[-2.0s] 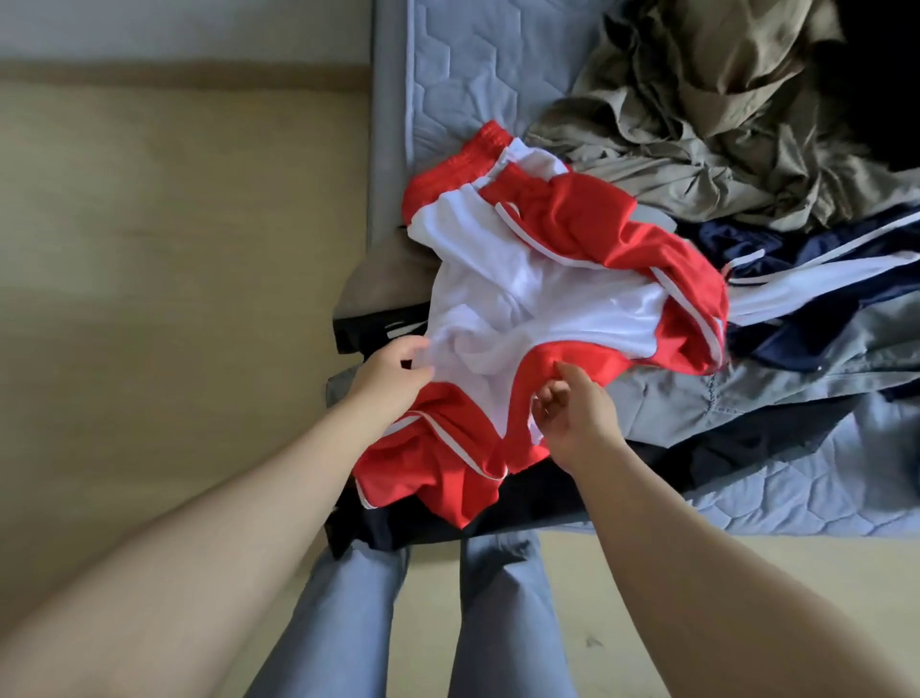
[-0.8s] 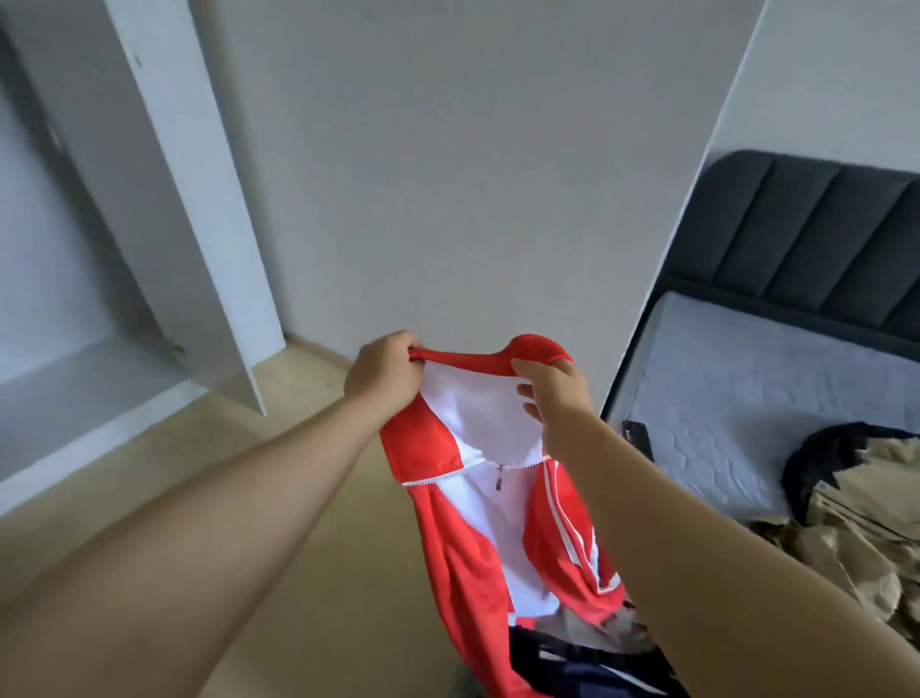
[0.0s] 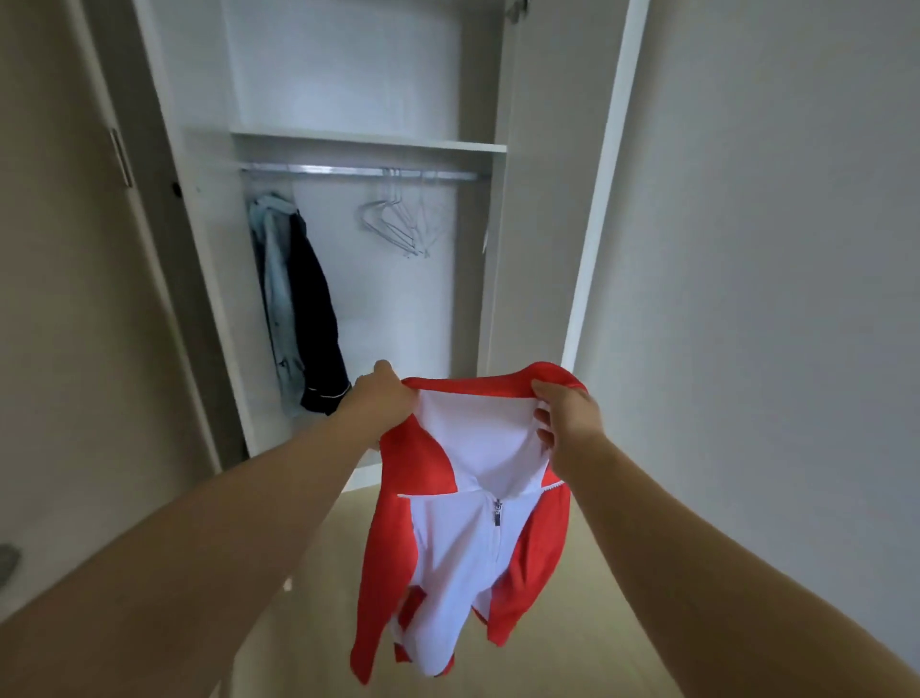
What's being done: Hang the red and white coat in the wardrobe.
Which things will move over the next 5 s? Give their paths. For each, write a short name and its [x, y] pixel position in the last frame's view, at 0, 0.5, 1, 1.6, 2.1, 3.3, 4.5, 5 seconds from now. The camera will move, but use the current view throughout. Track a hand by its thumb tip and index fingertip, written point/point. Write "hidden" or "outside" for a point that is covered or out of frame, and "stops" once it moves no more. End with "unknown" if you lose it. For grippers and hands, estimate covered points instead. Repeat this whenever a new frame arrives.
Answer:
red and white coat: [467, 525] [395, 429] [389, 349] [365, 288] [368, 272] [363, 275] [351, 309] [349, 301]
white wire hanger: hidden hidden hidden hidden hidden [381, 223] [389, 279] [401, 287]
left hand: [408, 385]/[392, 385] [347, 327]/[348, 335] [353, 269]/[357, 274] [342, 227]/[342, 232] [345, 226]/[351, 228] [338, 228]/[338, 231] [334, 266]/[338, 270] [341, 254]/[341, 260]
right hand: [528, 387]/[536, 389] [427, 326]/[426, 326] [411, 287]/[407, 286] [385, 241]/[383, 240] [395, 223]/[393, 215] [386, 232]/[388, 230] [400, 260]/[399, 266] [413, 272]/[414, 274]

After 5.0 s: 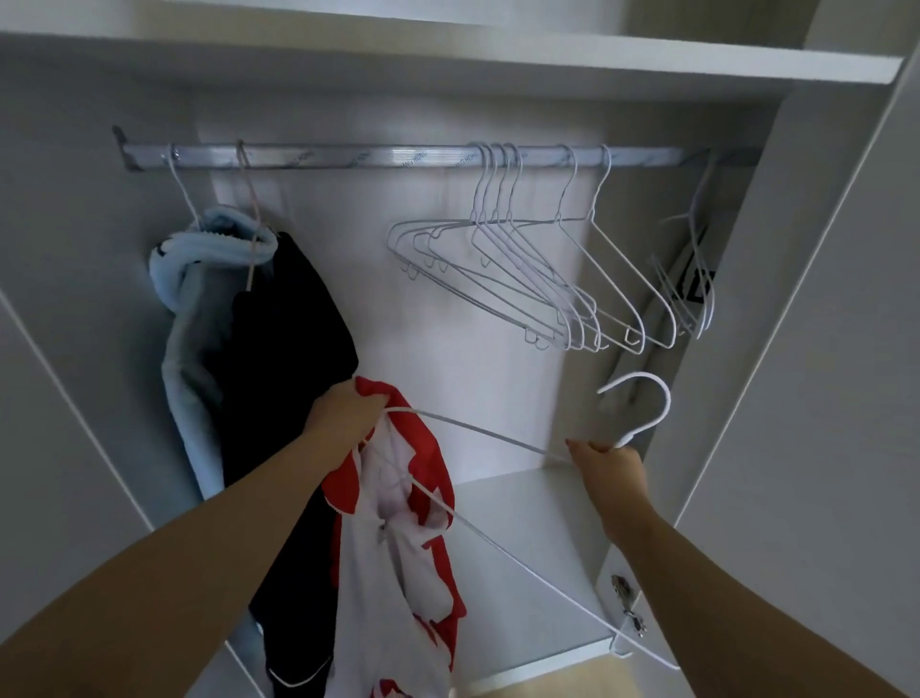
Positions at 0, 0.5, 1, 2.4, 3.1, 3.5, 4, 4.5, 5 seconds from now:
red and white coat: [395, 547] [425, 551] [444, 560] [422, 517] [460, 526] [438, 546] [446, 568] [472, 551] [487, 559]
white wire hanger: [539, 496] [521, 458] [519, 432] [401, 339] [375, 324] [378, 391] [413, 444] [425, 390] [522, 392]
left hand: [380, 393]/[380, 411] [472, 422]/[479, 419] [494, 385]/[451, 402] [321, 315]/[314, 348] [330, 316]/[325, 366] [358, 359]/[365, 381] [418, 416]/[405, 431] [431, 358]/[420, 390] [448, 399]/[435, 390]
right hand: [571, 444]/[581, 465] [520, 423]/[516, 454] [541, 381]/[556, 394] [612, 376]/[555, 393] [580, 367]/[546, 418] [602, 399]/[566, 442] [599, 423]/[603, 435] [554, 364]/[547, 370] [582, 366]/[591, 424]

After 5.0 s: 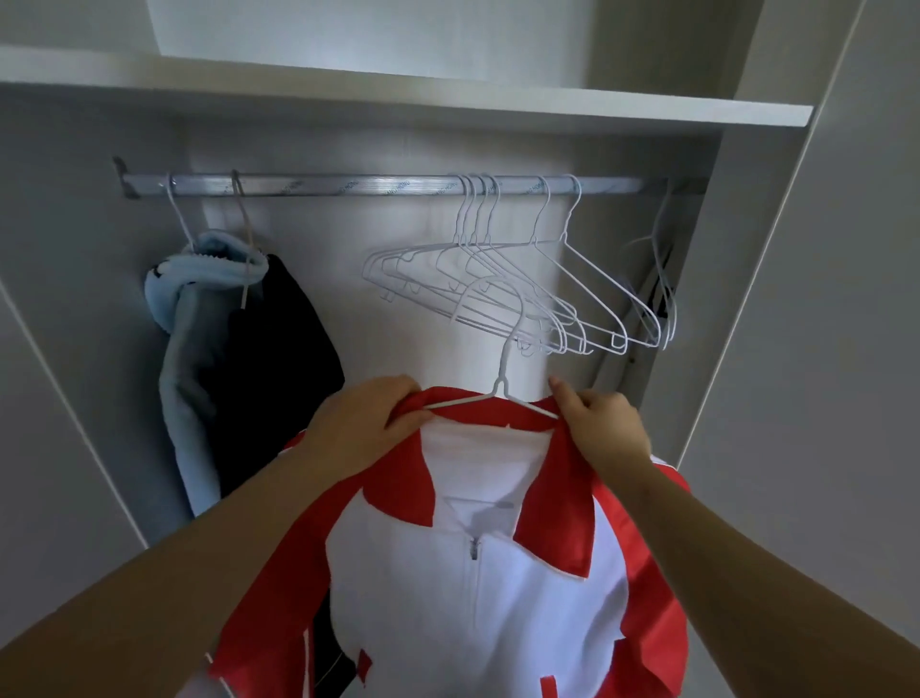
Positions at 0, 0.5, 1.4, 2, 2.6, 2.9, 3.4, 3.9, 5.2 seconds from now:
red and white coat: [471, 561] [462, 563] [460, 487] [350, 375] [316, 407] [324, 425] [324, 425] [324, 425] hidden
white wire hanger: [499, 396] [475, 391] [407, 344] [313, 227] [296, 239] [295, 241] [295, 241] hidden hidden
left hand: [432, 404]/[419, 396] [441, 390]/[433, 387] [339, 356]/[346, 357] [261, 268]/[267, 262] [262, 277]/[272, 274] [266, 302]/[277, 298] [370, 478]/[380, 471] outside unknown
right hand: [553, 372]/[563, 425] [526, 387]/[545, 428] [433, 358]/[438, 370] [322, 241]/[328, 249] [295, 281]/[284, 276] [312, 318]/[307, 318] [413, 495]/[408, 497] outside unknown

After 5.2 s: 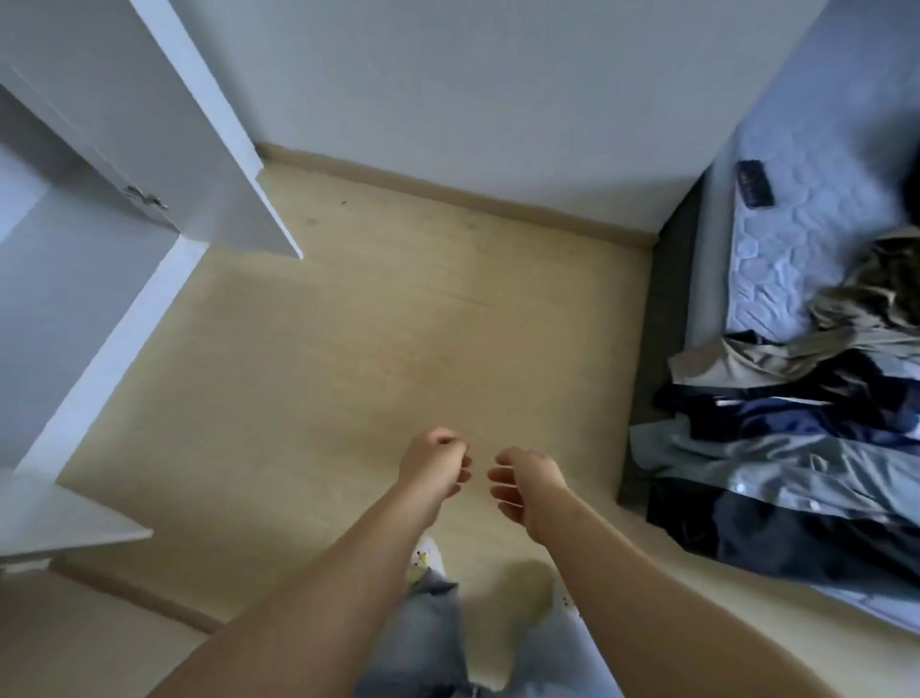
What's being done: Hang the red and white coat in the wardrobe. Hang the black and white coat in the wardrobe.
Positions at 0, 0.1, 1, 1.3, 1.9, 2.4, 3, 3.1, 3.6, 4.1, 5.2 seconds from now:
black and white coat: [819, 407] [819, 407] [819, 407] [819, 407] [819, 407] [827, 422] outside outside outside [849, 422] [453, 512]
left hand: [460, 441]/[469, 442] [526, 452]/[538, 456] outside outside outside outside outside outside outside outside [500, 646]/[515, 653]
right hand: [499, 461]/[494, 465] [558, 477]/[553, 479] outside outside outside outside outside outside outside outside [542, 490]/[550, 484]

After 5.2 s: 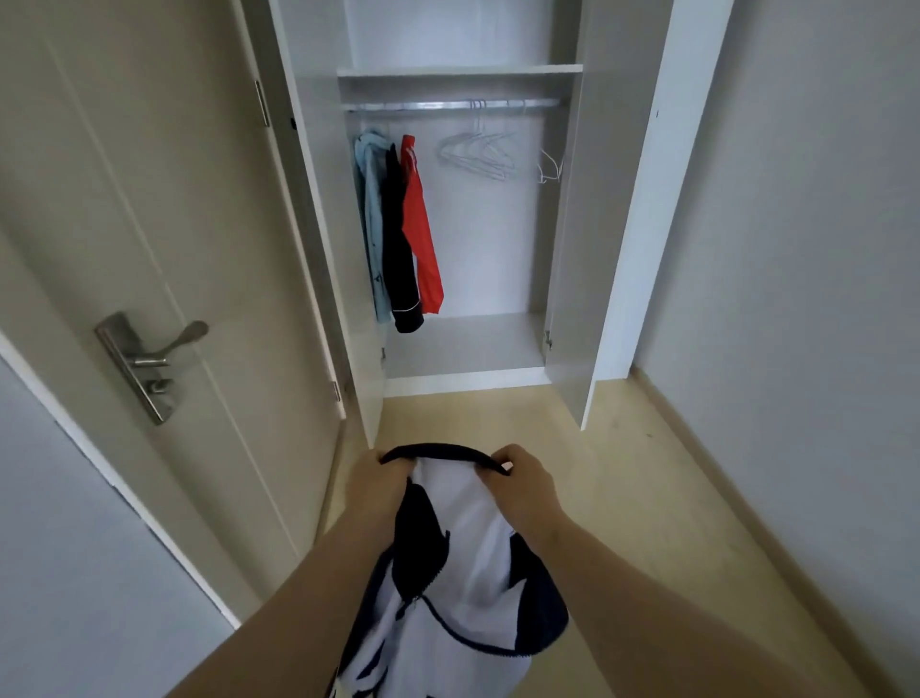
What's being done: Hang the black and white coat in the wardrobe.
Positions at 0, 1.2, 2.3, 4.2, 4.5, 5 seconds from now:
black and white coat: [453, 576] [442, 350] [429, 228] [439, 221] [437, 228] [440, 243]
white wire hanger: hidden hidden hidden [459, 155] [457, 167] [464, 196]
left hand: [410, 466]/[412, 463] [414, 264]/[412, 268] [414, 162]/[416, 163] [422, 161]/[424, 165] [426, 169]/[426, 173] [430, 176]/[430, 184]
right hand: [480, 459]/[485, 466] [451, 273]/[454, 274] [430, 170]/[427, 171] [458, 155]/[461, 153] [454, 171]/[464, 168] [477, 182]/[474, 188]

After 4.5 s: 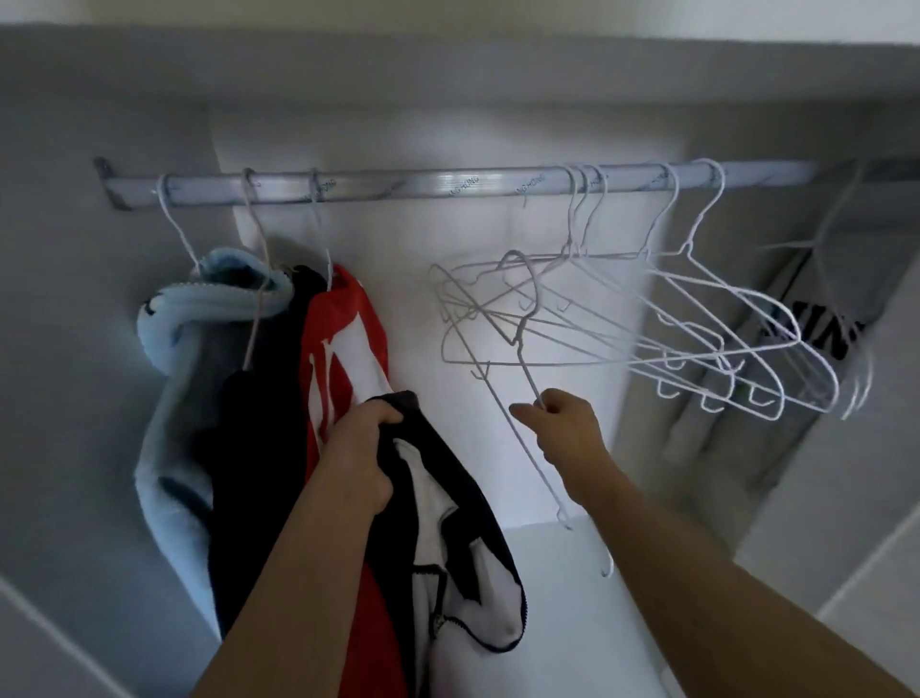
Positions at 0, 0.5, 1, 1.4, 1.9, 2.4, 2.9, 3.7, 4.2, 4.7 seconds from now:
black and white coat: [446, 554] [451, 627] [496, 667] [578, 675] [599, 634] [557, 623] [563, 651] outside outside outside
white wire hanger: [525, 403] [571, 557] [640, 599] [686, 568] [744, 432] [610, 422] [569, 440] [566, 493] [578, 490] [617, 494]
left hand: [407, 418]/[407, 420] [424, 446]/[424, 463] [500, 455]/[489, 483] [624, 512]/[612, 471] [618, 385]/[629, 389] [493, 352]/[475, 362] [517, 385]/[498, 383] [559, 457]/[565, 472] [590, 486]/[609, 454] [541, 458]/[515, 456]
right hand: [512, 411]/[556, 418] [619, 492]/[621, 539] [668, 533]/[687, 586] [679, 504]/[696, 571] [699, 541]/[720, 532] [723, 527]/[706, 532] [709, 526]/[700, 531] [671, 536]/[690, 536] [659, 441]/[687, 526] [658, 442]/[693, 511]

